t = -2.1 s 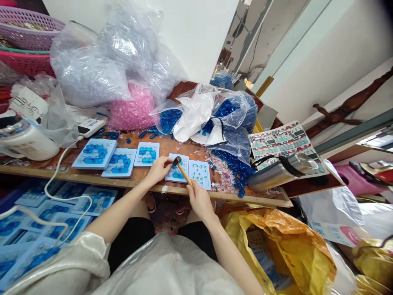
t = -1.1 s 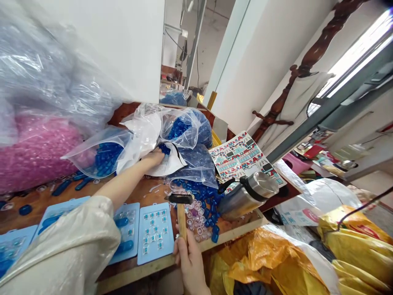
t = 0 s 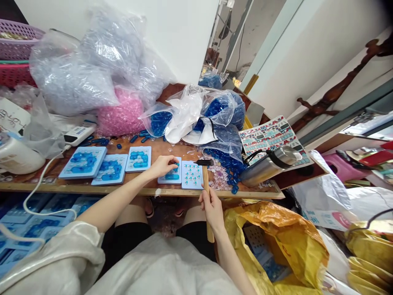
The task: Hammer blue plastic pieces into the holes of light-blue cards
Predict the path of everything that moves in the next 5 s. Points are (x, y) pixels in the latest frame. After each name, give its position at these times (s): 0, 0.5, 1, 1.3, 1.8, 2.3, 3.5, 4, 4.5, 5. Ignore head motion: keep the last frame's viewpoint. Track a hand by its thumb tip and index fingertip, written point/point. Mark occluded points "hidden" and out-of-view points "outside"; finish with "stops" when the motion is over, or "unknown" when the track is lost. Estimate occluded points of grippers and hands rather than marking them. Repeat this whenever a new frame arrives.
small wooden-handled hammer: (205, 178) (193, 175) (203, 177) (212, 178) (211, 177) (205, 169) (199, 169) stops
light-blue card filled with blue pieces: (170, 170) (172, 170) (172, 169) (157, 164) (144, 163) stops
left hand: (178, 166)/(179, 164) (177, 170)/(175, 167) (181, 176)/(181, 161) (167, 170)/(167, 159) (172, 153)/(176, 153) (189, 167)/(189, 164) (189, 168)/(186, 148) stops
right hand: (204, 191)/(200, 189) (195, 191)/(192, 188) (203, 192)/(200, 191) (212, 193)/(209, 197) (212, 191)/(208, 190) (206, 181)/(202, 177) stops

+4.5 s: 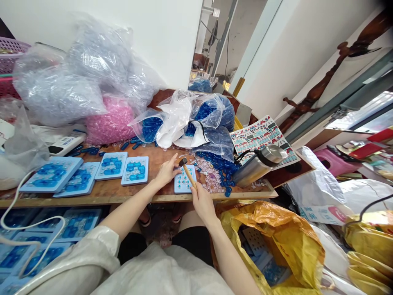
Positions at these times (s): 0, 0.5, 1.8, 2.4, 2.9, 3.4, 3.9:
light-blue card with green dots: (185, 179) (185, 179) (184, 179) (179, 178) (174, 177) stops
left hand: (180, 172)/(177, 153) (180, 171)/(176, 154) (179, 171)/(178, 169) (172, 170)/(173, 166) (164, 151)/(166, 151) (160, 159)/(166, 157) (170, 160)/(170, 161)
right hand: (193, 188)/(191, 186) (194, 186)/(192, 183) (197, 187)/(195, 181) (195, 186)/(191, 185) (197, 184)/(192, 179) (186, 186)/(183, 180) (194, 182)/(189, 181)

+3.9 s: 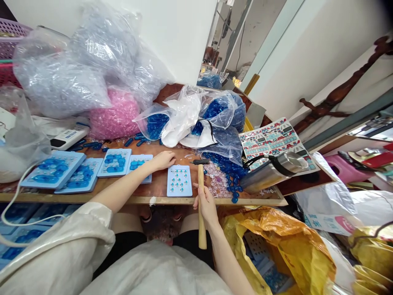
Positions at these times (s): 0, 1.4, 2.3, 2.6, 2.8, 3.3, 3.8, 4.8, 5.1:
small wooden-handled hammer: (201, 178) (190, 174) (201, 178) (198, 178) (190, 176) (204, 182) (203, 181) (203, 179) (204, 178)
left hand: (175, 160)/(175, 161) (179, 172)/(176, 171) (180, 166)/(181, 162) (182, 172)/(181, 170) (181, 173)/(180, 171) (179, 149)/(183, 148) (188, 172)/(188, 169) (183, 153)/(187, 151) (182, 151)/(184, 148)
right hand: (200, 187)/(194, 184) (194, 190)/(191, 186) (201, 191)/(197, 190) (200, 191)/(196, 189) (196, 192)/(193, 188) (204, 196)/(201, 195) (203, 196)/(199, 195) (204, 193)/(201, 188) (204, 193)/(201, 189)

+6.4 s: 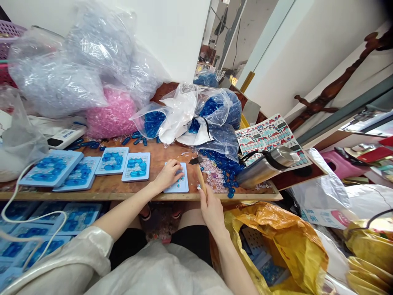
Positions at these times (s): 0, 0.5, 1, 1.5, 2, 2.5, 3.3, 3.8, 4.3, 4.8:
small wooden-handled hammer: (200, 175) (192, 179) (202, 181) (197, 183) (195, 183) (191, 180) (192, 182) (187, 182) (196, 179) (196, 178)
left hand: (183, 173)/(182, 171) (181, 169)/(179, 168) (171, 159)/(172, 157) (175, 177)/(178, 176) (178, 179)/(178, 177) (179, 182)/(177, 173) (178, 178)/(177, 174) (177, 177)/(175, 173) (163, 145)/(167, 145) (168, 146)/(170, 148)
right hand: (201, 192)/(200, 187) (198, 195)/(198, 189) (204, 197)/(202, 191) (199, 200)/(197, 192) (197, 200)/(196, 193) (197, 198)/(196, 192) (196, 200)/(195, 191) (194, 198)/(192, 192) (197, 192)/(195, 189) (198, 192)/(195, 189)

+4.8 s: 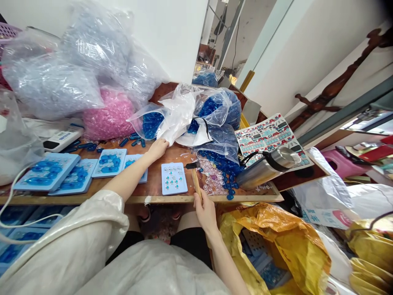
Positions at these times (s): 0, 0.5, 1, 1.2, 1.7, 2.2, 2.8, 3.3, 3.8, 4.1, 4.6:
small wooden-handled hammer: (195, 180) (194, 180) (193, 181) (193, 181) (194, 181) (193, 181) (189, 182) (184, 187) (226, 196) (223, 196) (195, 187)
left hand: (167, 147)/(169, 149) (155, 171)/(159, 169) (158, 172)/(159, 172) (158, 169)/(159, 169) (159, 166)/(159, 166) (161, 165)/(162, 164) (168, 184)/(167, 182) (167, 184)/(167, 182) (205, 186)/(206, 187) (203, 186)/(205, 185) (172, 184)/(172, 178)
right hand: (197, 194)/(195, 191) (196, 196)/(194, 191) (195, 195)/(193, 191) (195, 195)/(194, 190) (195, 195)/(194, 191) (195, 195)/(193, 191) (192, 198)/(191, 191) (190, 207)/(188, 198) (226, 216)/(221, 210) (223, 214)/(219, 209) (199, 207)/(197, 195)

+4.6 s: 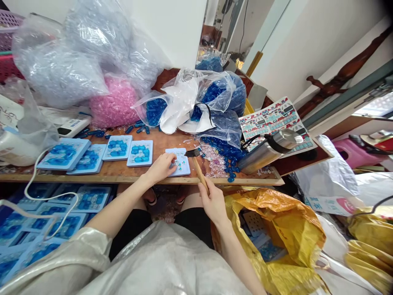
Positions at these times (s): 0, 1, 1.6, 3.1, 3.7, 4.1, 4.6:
small wooden-handled hammer: (198, 168) (225, 178) (202, 172) (230, 181) (215, 176) (187, 173) (185, 175)
left hand: (175, 166)/(176, 161) (197, 167)/(199, 166) (182, 166)/(180, 162) (212, 175)/(214, 176) (170, 170)/(171, 169) stops
right hand: (201, 184)/(199, 176) (224, 193)/(221, 188) (204, 188)/(202, 183) (229, 196)/(226, 190) (214, 191)/(211, 186) (191, 189)/(189, 183) (189, 190)/(188, 183)

